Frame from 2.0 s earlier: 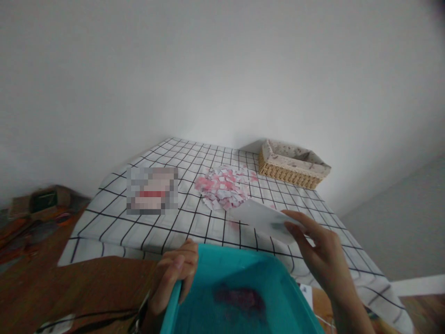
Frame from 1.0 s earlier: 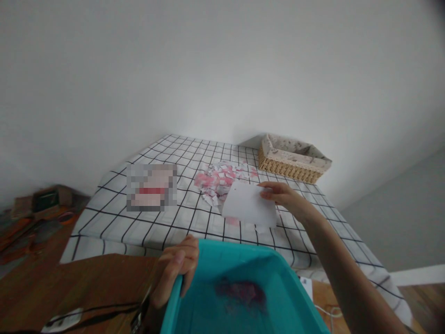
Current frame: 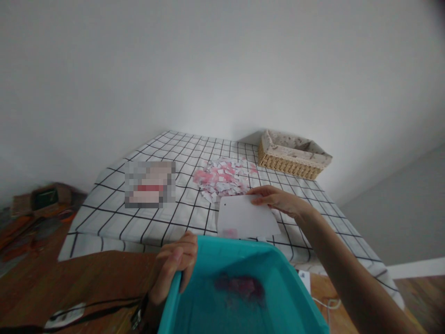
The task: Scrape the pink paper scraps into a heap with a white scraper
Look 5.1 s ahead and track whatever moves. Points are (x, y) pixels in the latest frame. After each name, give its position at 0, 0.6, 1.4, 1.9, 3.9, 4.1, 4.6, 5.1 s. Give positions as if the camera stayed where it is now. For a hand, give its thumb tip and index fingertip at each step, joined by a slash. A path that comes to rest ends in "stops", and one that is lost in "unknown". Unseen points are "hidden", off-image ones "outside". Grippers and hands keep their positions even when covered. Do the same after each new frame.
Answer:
white plastic scraper: (247, 217) (245, 218) (247, 215) (249, 210) (296, 212) (291, 200) (252, 189) (254, 171)
teal plastic basin: (240, 289) (241, 288) (243, 283) (238, 286) (235, 279) (240, 274) (235, 270) (236, 271)
pink and white paper scraps: (219, 179) (219, 179) (219, 179) (219, 179) (225, 182) (226, 181) (225, 182) (226, 186)
left hand: (186, 252)/(178, 295) (179, 247)/(179, 293) (173, 242)/(179, 288) (173, 245)/(177, 289) (174, 240)/(175, 288) (175, 235)/(178, 286) (177, 236)/(173, 286) (179, 236)/(173, 284)
right hand: (252, 203)/(245, 200) (249, 204)/(243, 202) (252, 204)/(241, 200) (258, 198)/(252, 193) (315, 212)/(306, 204) (308, 198)/(302, 189) (270, 187)/(259, 183) (266, 167)/(258, 161)

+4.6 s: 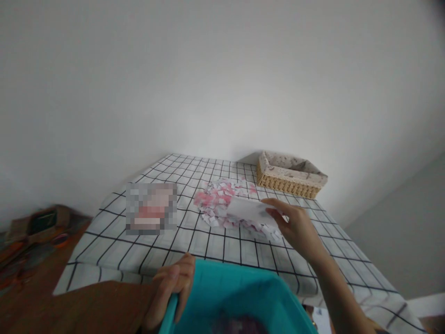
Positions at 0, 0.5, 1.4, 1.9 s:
white plastic scraper: (252, 212) (253, 192) (243, 199) (248, 194)
right hand: (268, 209)/(258, 205) (264, 189)/(256, 182) (248, 188)/(246, 187) (258, 187)/(252, 183)

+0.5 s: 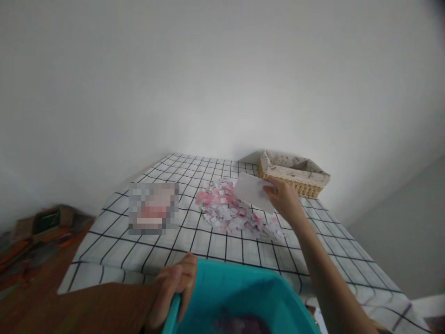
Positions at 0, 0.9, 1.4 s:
white plastic scraper: (254, 192) (245, 199) (250, 194)
right hand: (266, 188)/(258, 182) (250, 188)/(248, 187) (260, 187)/(254, 183)

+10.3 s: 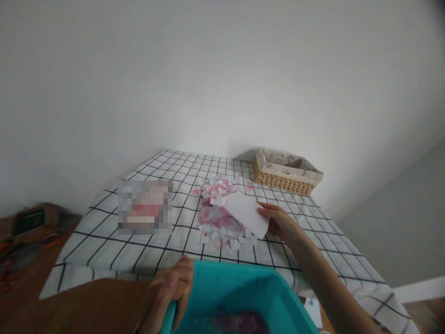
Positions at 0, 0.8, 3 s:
white plastic scraper: (246, 213) (279, 254) (269, 226)
right hand: (256, 209)/(246, 205) (284, 229)/(273, 221) (281, 213)/(273, 207)

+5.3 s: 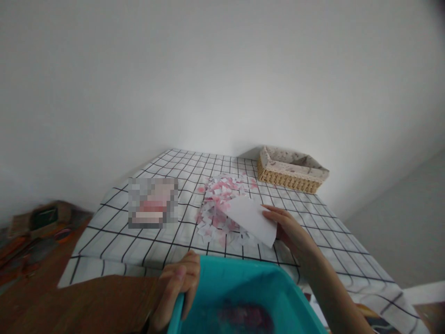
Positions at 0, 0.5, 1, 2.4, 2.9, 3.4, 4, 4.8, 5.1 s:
white plastic scraper: (250, 218) (270, 222) (275, 222) (270, 241) (267, 243) (262, 228) (253, 233) (255, 256) (259, 238)
teal plastic basin: hidden hidden (244, 305) (238, 310) hidden hidden (233, 318) stops
right hand: (261, 212)/(250, 208) (280, 211)/(272, 203) (286, 212)/(278, 203) (289, 231)/(274, 219) (287, 236)/(271, 226) (283, 228)/(270, 217) (277, 237)/(260, 227) (285, 257)/(263, 248) (286, 245)/(268, 233)

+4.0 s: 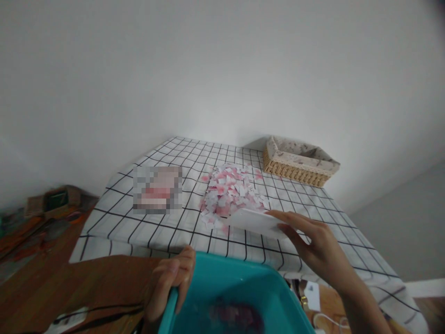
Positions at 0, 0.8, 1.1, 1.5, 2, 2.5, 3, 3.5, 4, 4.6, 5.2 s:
white plastic scraper: (257, 222) (259, 243) (263, 226) (246, 224) (241, 231) (240, 227) (239, 222) (245, 223) (244, 221) (248, 233) (266, 214)
right hand: (281, 226)/(264, 216) (289, 246)/(267, 237) (291, 234)/(273, 222) (276, 233)/(256, 221) (272, 235)/(249, 224) (274, 232)/(250, 223) (272, 230)/(248, 220) (274, 230)/(254, 221) (277, 230)/(255, 220) (278, 243)/(255, 234) (291, 220)/(277, 209)

